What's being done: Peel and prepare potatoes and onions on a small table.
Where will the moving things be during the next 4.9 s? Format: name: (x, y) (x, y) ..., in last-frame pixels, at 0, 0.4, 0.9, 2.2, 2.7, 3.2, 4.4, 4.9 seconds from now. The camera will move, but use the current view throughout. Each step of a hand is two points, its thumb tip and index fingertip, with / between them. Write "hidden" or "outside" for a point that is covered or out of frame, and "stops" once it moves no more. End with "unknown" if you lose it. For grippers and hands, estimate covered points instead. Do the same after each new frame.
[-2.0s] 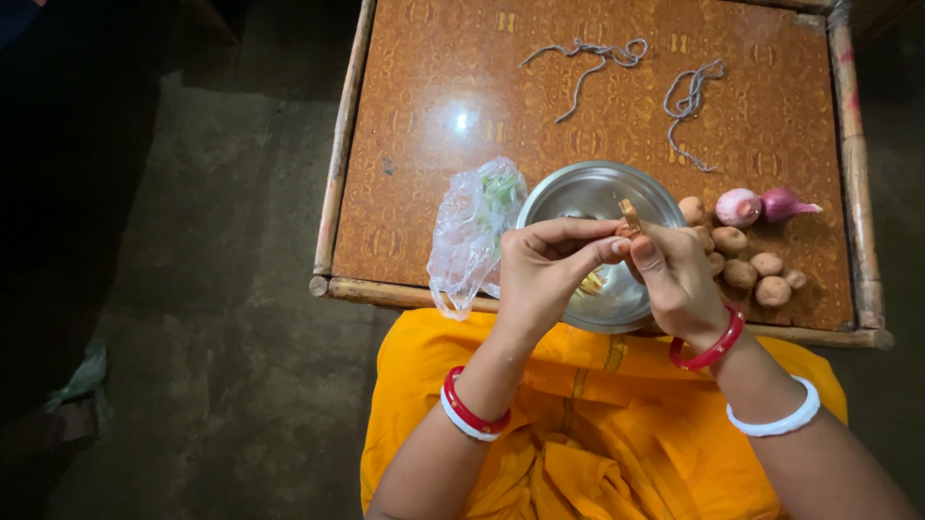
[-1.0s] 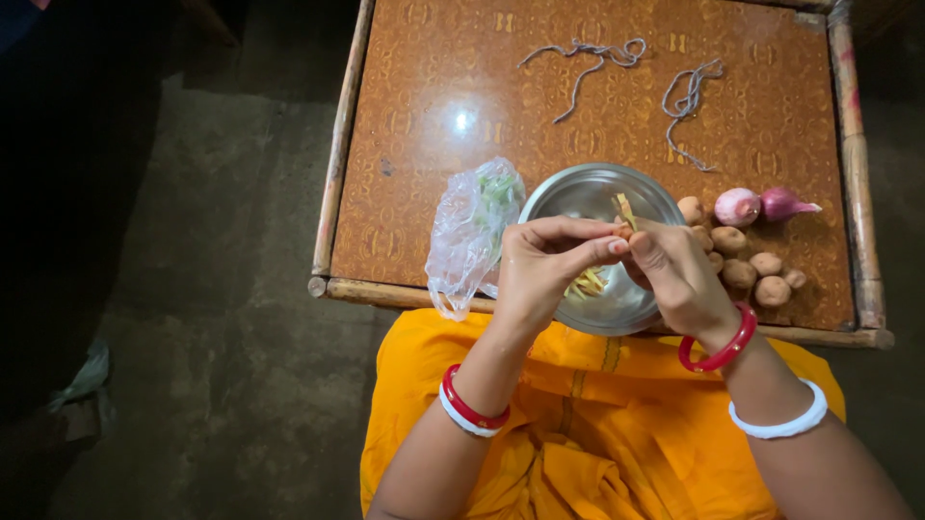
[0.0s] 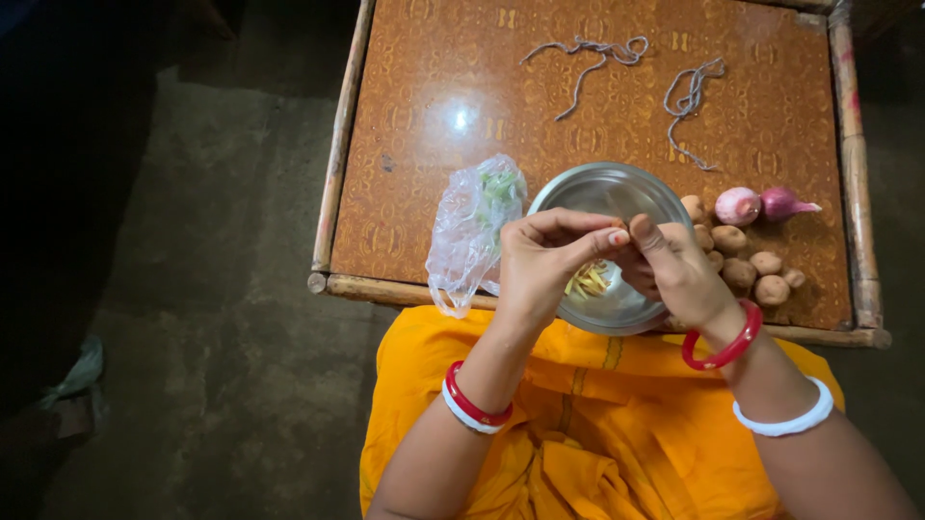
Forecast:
pink-handled knife: (624, 220) (628, 226) (630, 226) (663, 193) (677, 185) (662, 208) (664, 216) (660, 218)
brown potato half: hidden hidden hidden hidden hidden (622, 229) (647, 235) (642, 233)
left hand: (609, 233)/(610, 223) (613, 242)/(617, 228) (610, 237)/(613, 226) (610, 250)/(617, 239) (609, 233)/(612, 228) (623, 247)/(625, 178) (643, 257)/(646, 218) (636, 247)/(639, 216)
right hand: (650, 221)/(634, 276) (645, 230)/(620, 264) (637, 233)/(629, 263) (655, 210)/(682, 196) (660, 207)/(678, 199) (641, 245)/(652, 224) (668, 241)/(630, 248) (673, 233)/(641, 264)

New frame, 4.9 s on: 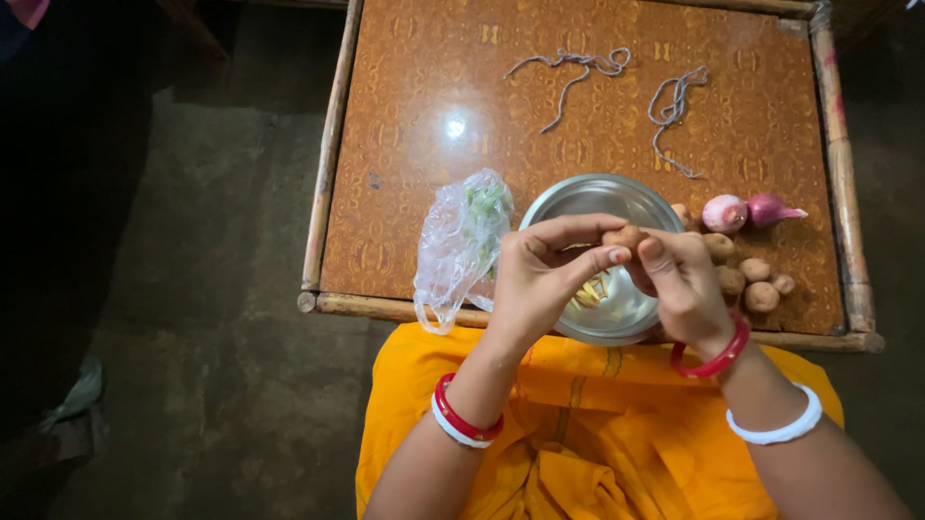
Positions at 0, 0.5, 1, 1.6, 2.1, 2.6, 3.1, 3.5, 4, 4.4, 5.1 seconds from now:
pink-handled knife: (639, 225) (650, 214) (636, 208) (637, 204) (627, 205) (591, 219) (661, 233) (647, 205) (647, 202) (647, 202) (626, 203)
brown potato half: (623, 240) (604, 224) (614, 225) (617, 223) (613, 224) (609, 214) (568, 205) (628, 228) (633, 226) (632, 225) (626, 220)
left hand: (617, 253)/(620, 223) (601, 237)/(597, 211) (615, 242)/(606, 211) (617, 238)/(608, 209) (614, 236)/(602, 209) (607, 228)/(598, 209) (571, 220)/(557, 194) (631, 243)/(620, 214) (630, 244)/(622, 213) (630, 245)/(622, 214) (623, 237)/(611, 210)
right hand: (651, 239)/(624, 270) (625, 245)/(650, 232) (612, 242)/(648, 231) (613, 234)/(647, 230) (617, 231)/(641, 224) (603, 222)/(596, 215) (621, 248)/(673, 257) (619, 234)/(654, 224) (627, 234)/(644, 222) (626, 235)/(648, 219) (621, 226)/(628, 222)

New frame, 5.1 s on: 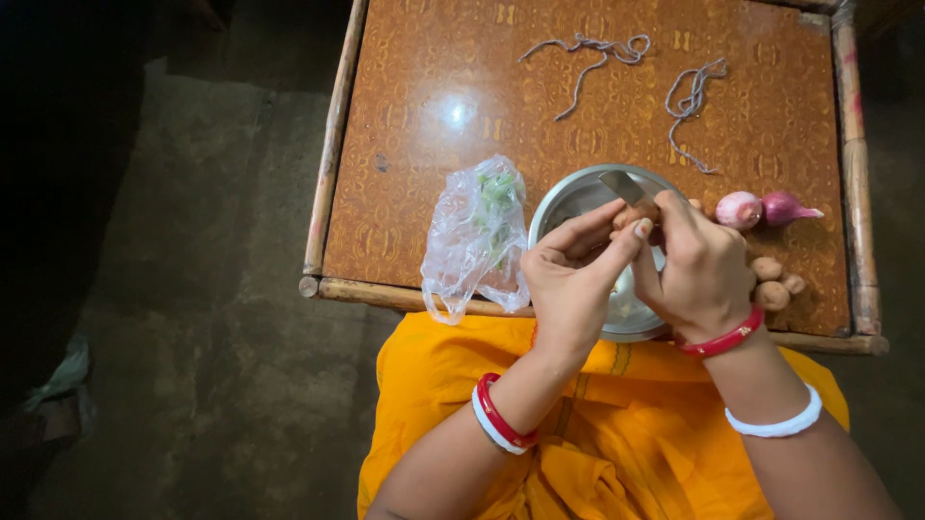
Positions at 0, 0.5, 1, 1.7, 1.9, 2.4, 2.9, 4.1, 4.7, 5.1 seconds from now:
pink-handled knife: (639, 198) (633, 207) (635, 241) (680, 224) (679, 221) (670, 221) (666, 223) (657, 223) (654, 224) (649, 224)
brown potato half: (637, 215) (623, 201) (595, 187) (661, 244) (662, 243) (651, 233) (653, 229) (645, 230) stops
left hand: (634, 233)/(622, 205) (621, 219)/(607, 205) (598, 201)/(584, 176) (641, 253)/(648, 226) (642, 253)/(649, 226) (637, 243)/(640, 219) (640, 245)/(642, 218) (635, 243)/(638, 217) stops
right hand: (632, 221)/(640, 218) (624, 211)/(623, 196) (603, 264)/(650, 249) (685, 258)/(645, 251) (683, 257)/(643, 257) (672, 242)/(630, 251) (669, 241)/(631, 243) (661, 239)/(647, 273) (658, 243)/(636, 260) (657, 237)/(647, 273)

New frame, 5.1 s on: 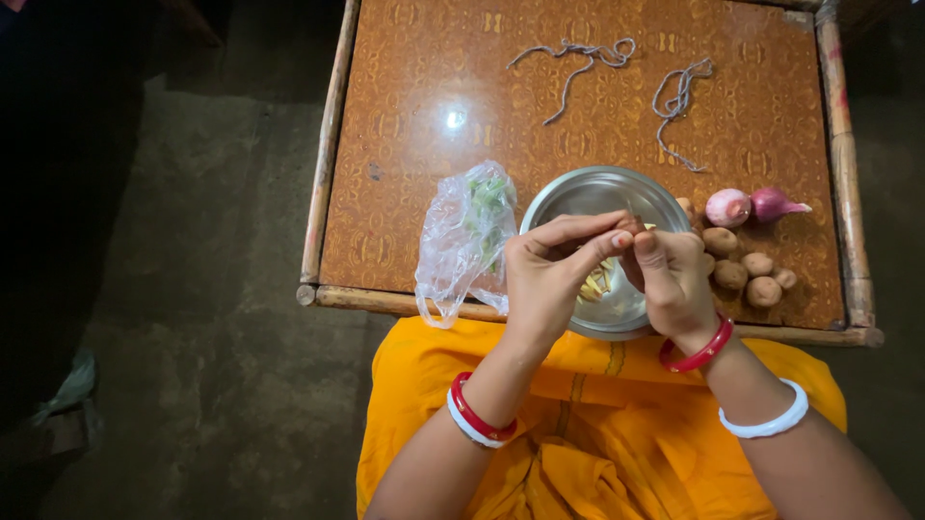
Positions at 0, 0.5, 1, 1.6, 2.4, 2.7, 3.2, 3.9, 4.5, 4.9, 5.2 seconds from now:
pink-handled knife: (636, 221) (641, 222) (642, 223) (643, 222) (640, 222) (639, 223) (631, 225) (644, 244) (643, 220) (650, 226) (648, 209)
left hand: (618, 237)/(620, 213) (619, 240)/(621, 221) (622, 243)/(624, 222) (621, 242)/(623, 225) (620, 241)/(625, 225) (622, 244)/(625, 228) (612, 232)/(614, 222) (568, 217)/(567, 197) (585, 268)/(599, 246) (624, 243)/(631, 224) (612, 247)/(599, 237)
right hand: (644, 233)/(636, 270) (639, 239)/(625, 256) (647, 238)/(624, 258) (649, 242)/(621, 268) (652, 238)/(622, 260) (647, 240)/(616, 256) (638, 230)/(624, 263) (621, 258)/(660, 235) (647, 248)/(632, 189) (660, 249)/(621, 196) (663, 241)/(658, 190)

